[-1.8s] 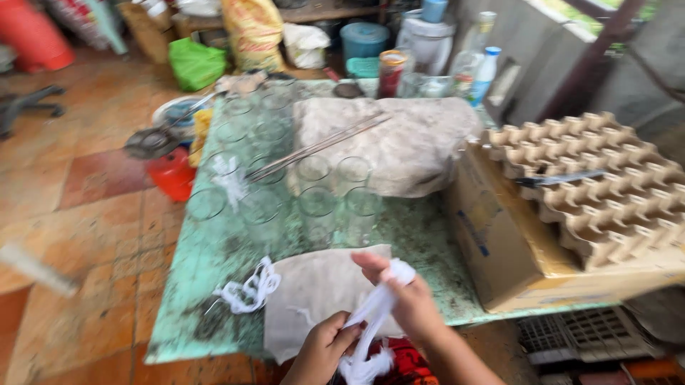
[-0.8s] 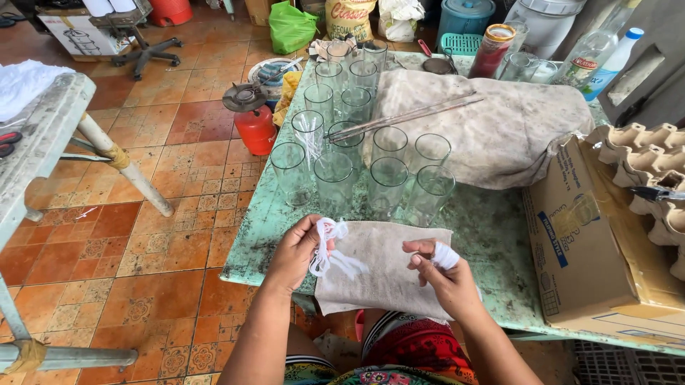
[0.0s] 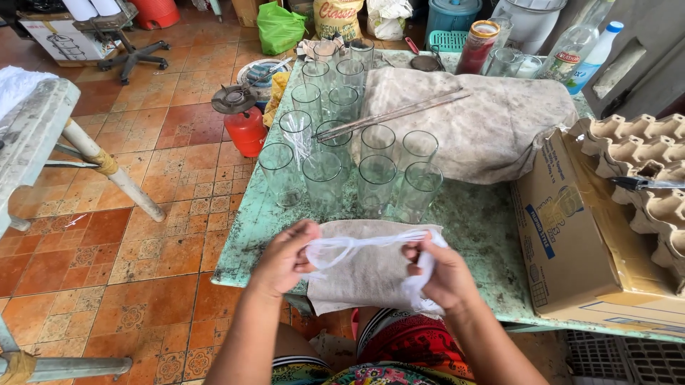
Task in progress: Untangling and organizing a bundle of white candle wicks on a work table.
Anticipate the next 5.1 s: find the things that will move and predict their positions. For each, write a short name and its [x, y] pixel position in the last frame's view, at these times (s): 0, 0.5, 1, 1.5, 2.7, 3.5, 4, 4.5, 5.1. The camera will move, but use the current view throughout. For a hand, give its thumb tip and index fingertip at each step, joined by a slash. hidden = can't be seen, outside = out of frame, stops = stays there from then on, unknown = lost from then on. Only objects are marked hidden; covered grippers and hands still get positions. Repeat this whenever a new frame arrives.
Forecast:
long looped hank of white wicks: [420, 280] [432, 280] [465, 297] [469, 301] [478, 306] [533, 289] [436, 281] [431, 278] [424, 280]
small tangled bundle of white wicks: [337, 249] [407, 275] [315, 247] [207, 238] [282, 243] stops
left hand: [310, 228]/[317, 231] [368, 265]/[367, 236] [274, 247]/[286, 245] [239, 212]/[251, 214] [343, 283]/[337, 285] [332, 252]/[332, 249] [396, 277]/[404, 256] [381, 282]/[379, 284] [380, 275]/[380, 269]
right hand: [418, 241]/[420, 243] [411, 255]/[413, 258] [493, 245]/[494, 243] [503, 254]/[500, 254] [530, 262]/[530, 258] [565, 259]/[569, 262] [396, 276]/[414, 276] [399, 271]/[398, 275] [392, 279]/[391, 284]

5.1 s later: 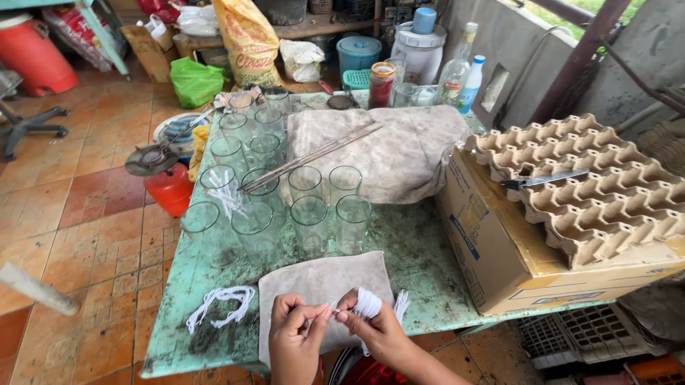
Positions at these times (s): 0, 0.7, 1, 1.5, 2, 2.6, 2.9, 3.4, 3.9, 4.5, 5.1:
long looped hank of white wicks: [369, 306] [370, 301] [355, 326] [424, 299] [381, 305] [359, 302] [347, 298] [403, 315] [399, 315] [372, 319] [394, 320]
small tangled bundle of white wicks: [222, 305] [222, 305] [222, 305] [209, 305] [259, 275] [279, 282] [279, 288] [129, 306] [201, 281] [230, 293] [230, 293]
left hand: [327, 311]/[326, 305] [331, 311]/[330, 317] [333, 312]/[334, 311] [250, 298]/[247, 294] [241, 265]/[241, 266] [264, 265]/[265, 267] [274, 270]/[276, 273] [73, 308]/[86, 311] [193, 264]/[195, 262] [344, 296]/[339, 283] [285, 298]/[284, 298]
right hand: [339, 313]/[340, 318] [344, 301]/[346, 307] [359, 304]/[359, 311] [448, 258]/[449, 223] [359, 282]/[348, 272] [336, 278]/[334, 280] [310, 302]/[311, 286] [429, 262]/[429, 260] [409, 268]/[406, 265] [365, 279]/[363, 275] [402, 268]/[401, 265]

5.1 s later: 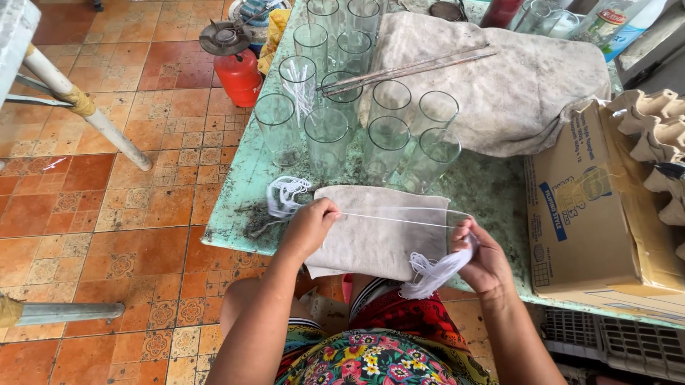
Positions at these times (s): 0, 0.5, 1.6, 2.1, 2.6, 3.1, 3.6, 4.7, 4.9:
long looped hank of white wicks: [441, 271] [463, 279] [524, 265] [429, 250] [397, 281] [431, 248] [435, 250] [501, 268] [445, 262]
small tangled bundle of white wicks: [286, 196] [286, 196] [286, 196] [286, 196] [286, 196] [286, 196] [286, 196] [298, 196] [319, 189]
left hand: [338, 216]/[337, 216] [330, 215]/[329, 216] [303, 212]/[302, 211] [399, 247]/[406, 235] [400, 266]/[401, 266] [386, 240]/[385, 235] [389, 247]/[388, 246] [296, 196]/[290, 194] [321, 183]/[314, 192]
right hand: [469, 224]/[468, 220] [514, 240]/[514, 239] [537, 230]/[543, 233] [400, 243]/[395, 237] [384, 253]/[374, 260] [399, 246]/[398, 247] [402, 247]/[399, 244] [527, 243]/[538, 185] [416, 236]/[407, 221]

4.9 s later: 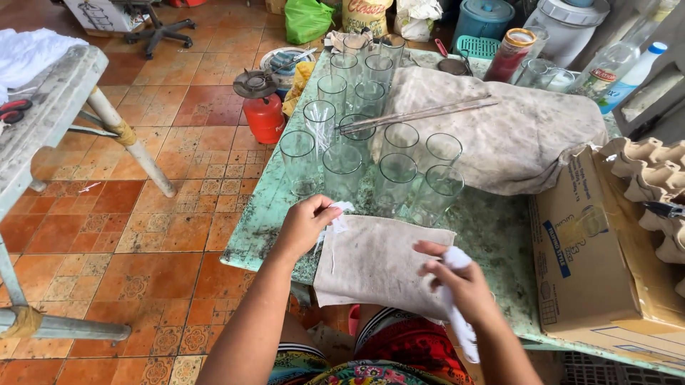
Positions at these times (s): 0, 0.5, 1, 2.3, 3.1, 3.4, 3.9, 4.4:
long looped hank of white wicks: [455, 291] [399, 287] [406, 292] [392, 294] [497, 313] [448, 295] [406, 297] [427, 303]
small tangled bundle of white wicks: [337, 216] [353, 202] [352, 212] [336, 201] [167, 182] [321, 209] stops
left hand: [339, 210]/[332, 218] [349, 184]/[348, 186] [346, 190]/[345, 195] [319, 175]/[320, 178] [180, 176]/[182, 174] [309, 210]/[306, 201] [402, 278]/[405, 263] [359, 251]/[357, 253]
right hand: [426, 264]/[418, 250] [371, 264]/[366, 253] [389, 257]/[385, 259] [350, 256]/[348, 245] [552, 282]/[550, 285] [465, 255]/[463, 251] [418, 259]/[416, 259] [457, 260]/[456, 260]

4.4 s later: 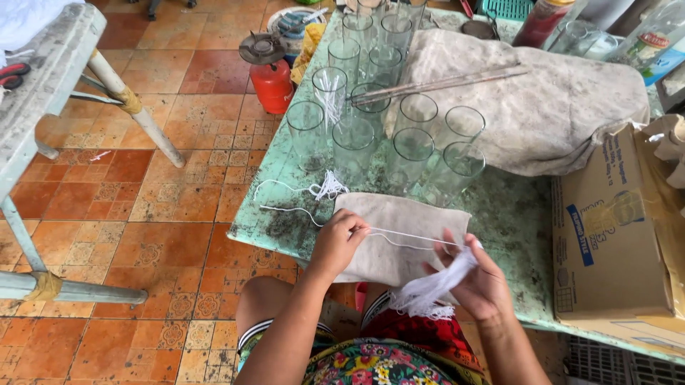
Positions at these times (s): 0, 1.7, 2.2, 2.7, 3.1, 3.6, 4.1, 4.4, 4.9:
long looped hank of white wicks: [437, 286] hidden [466, 218] [430, 260] [397, 285] [423, 273] [415, 269] [407, 278] [534, 283]
left hand: [368, 230]/[366, 231] [338, 220]/[337, 220] [383, 227]/[393, 214] [402, 248]/[396, 241] [408, 250]/[408, 250] [405, 246]/[401, 245] [399, 243]/[399, 241] [399, 239]/[400, 237] [313, 189]/[312, 189]
right hand: [471, 243]/[470, 243] [513, 219]/[511, 225] [436, 217]/[443, 211] [406, 243]/[403, 245] [394, 247]/[386, 245] [410, 238]/[409, 239] [429, 235]/[425, 237] [400, 289]/[384, 275] [642, 260]/[624, 262]

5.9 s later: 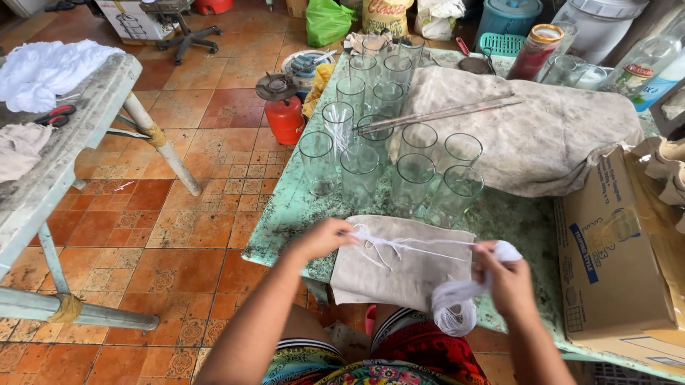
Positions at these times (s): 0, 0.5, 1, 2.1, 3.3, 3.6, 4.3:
long looped hank of white wicks: [466, 291] [511, 316] [536, 327] [460, 275] [508, 335] [509, 333] [641, 298]
small tangled bundle of white wicks: [369, 241] [223, 196] [171, 215] [325, 219] stops
left hand: [359, 242]/[355, 246] [211, 182]/[214, 177] [150, 204]/[153, 188] [448, 270]/[452, 252] [379, 236]/[379, 234] [377, 250]/[375, 249] [361, 254]/[360, 255]
right hand: [478, 251]/[472, 256] [547, 279]/[545, 282] [578, 277]/[571, 280] [433, 264]/[431, 265] [558, 299]/[558, 296] [555, 299]/[555, 295] [672, 275]/[674, 268]

